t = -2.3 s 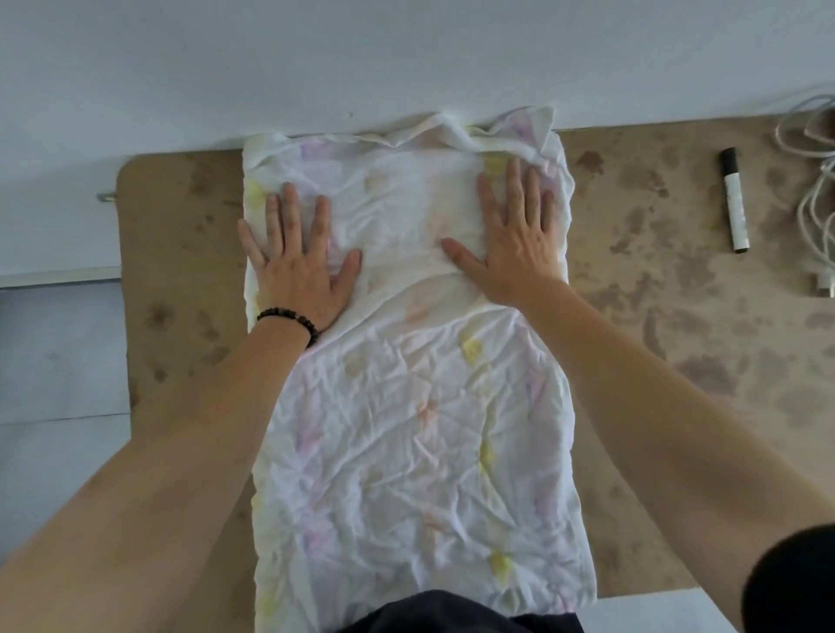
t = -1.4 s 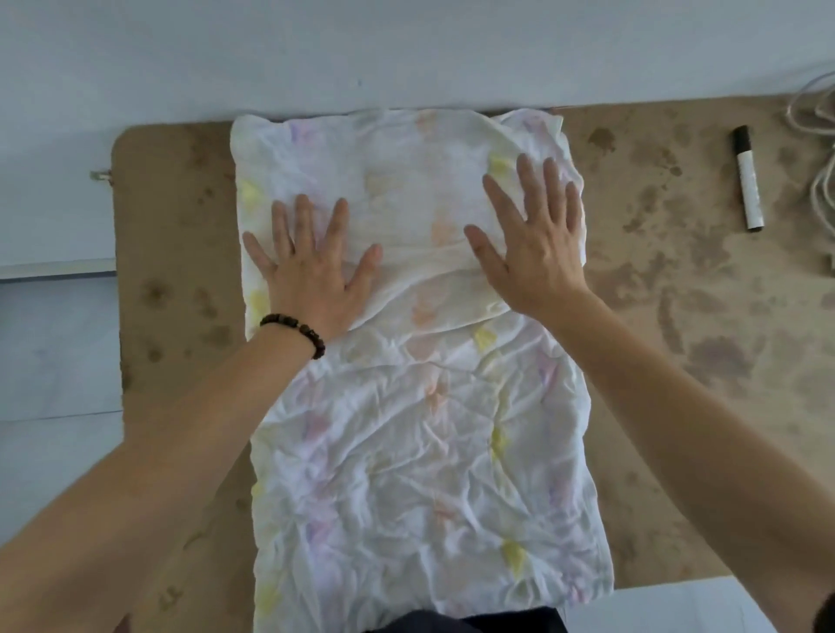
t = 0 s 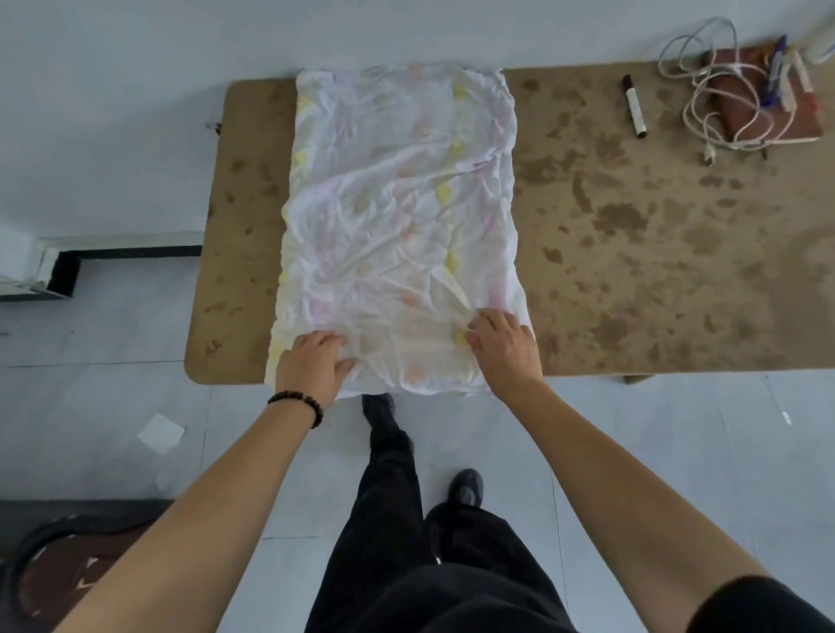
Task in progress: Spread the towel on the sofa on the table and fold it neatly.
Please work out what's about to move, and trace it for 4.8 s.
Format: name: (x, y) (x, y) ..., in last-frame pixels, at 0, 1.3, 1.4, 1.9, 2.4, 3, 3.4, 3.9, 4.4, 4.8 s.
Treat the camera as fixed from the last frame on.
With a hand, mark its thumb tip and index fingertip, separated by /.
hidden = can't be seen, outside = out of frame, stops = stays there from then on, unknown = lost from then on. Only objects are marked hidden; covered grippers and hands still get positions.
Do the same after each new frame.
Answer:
white towel with pastel pattern: (402, 228) (401, 258) (402, 261) (401, 302) (397, 309) (357, 319) (394, 226) (405, 211) (403, 210) (402, 191)
left hand: (343, 353)/(341, 343) (300, 407)/(285, 393) (311, 402)/(281, 391) (328, 391)/(315, 380) (311, 471)/(314, 459) (245, 426)/(259, 428) (232, 226)/(274, 252) (325, 264)/(311, 247) (342, 250)/(327, 250) (320, 203)/(305, 209)
right hand: (475, 332)/(477, 326) (509, 403)/(512, 403) (517, 401)/(518, 406) (474, 390)/(493, 376) (502, 465)/(503, 470) (529, 418)/(522, 405) (520, 215)/(506, 230) (443, 266)/(447, 239) (475, 231)/(484, 230) (478, 205)/(501, 211)

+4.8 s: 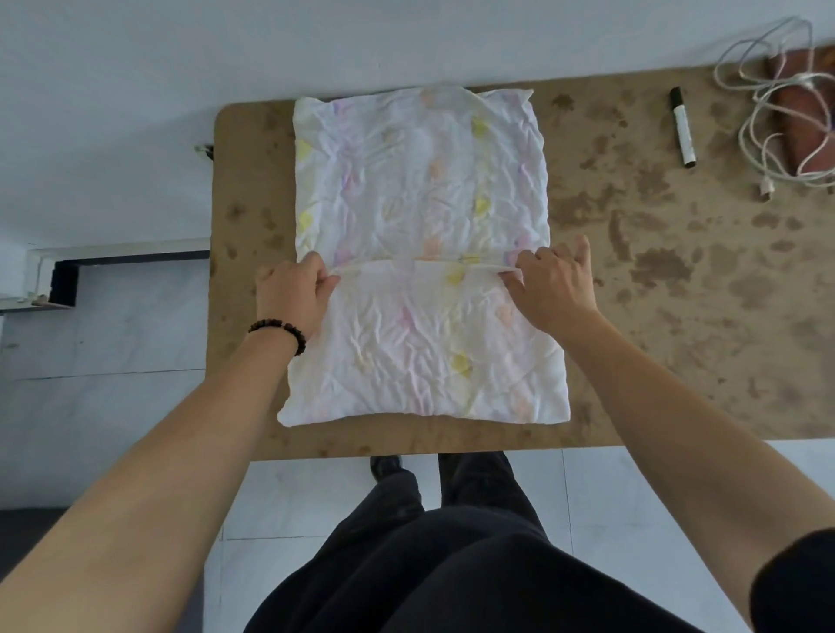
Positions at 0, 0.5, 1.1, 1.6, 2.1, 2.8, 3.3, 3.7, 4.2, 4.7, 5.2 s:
white towel with pastel pattern: (423, 258) (426, 251) (403, 278) (380, 360) (403, 264) (411, 242) (411, 242) (411, 242) (411, 242) (404, 247) (398, 246)
left hand: (333, 276)/(317, 285) (351, 321)/(339, 300) (303, 410)/(335, 370) (258, 447)/(279, 424) (282, 197)/(289, 201) (344, 199)/(327, 173) (363, 272)/(344, 232) (376, 229)/(355, 188) (370, 203)/(345, 168) (461, 287)/(448, 256) (519, 292)/(514, 285)
right hand: (506, 272)/(530, 271) (489, 312)/(515, 263) (540, 407)/(515, 371) (542, 465)/(523, 446) (540, 207)/(530, 214) (454, 232)/(470, 192) (410, 216)/(427, 177) (454, 222)/(474, 185) (481, 224)/(513, 191) (511, 190)/(521, 204) (511, 187)/(515, 201)

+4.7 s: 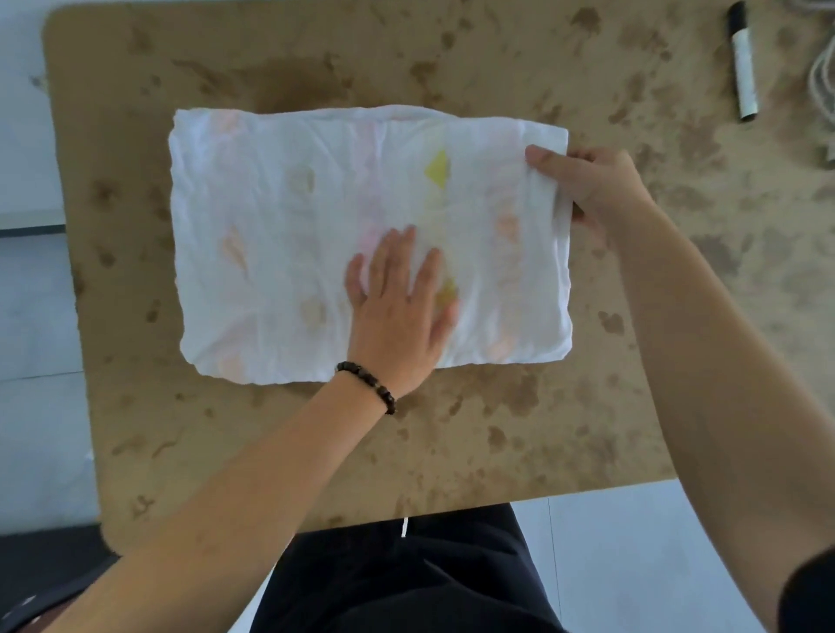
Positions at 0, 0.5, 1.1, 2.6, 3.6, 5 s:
white towel with pastel pattern: (372, 244) (364, 244) (245, 266) (256, 255) hidden outside
left hand: (456, 300)/(436, 256) (543, 314)/(532, 300) (163, 377)/(192, 360) (215, 265)/(137, 216) unknown
right hand: (525, 157)/(534, 175) (526, 153)/(526, 172) (147, 163)/(192, 124) (302, 244)/(321, 203) unknown

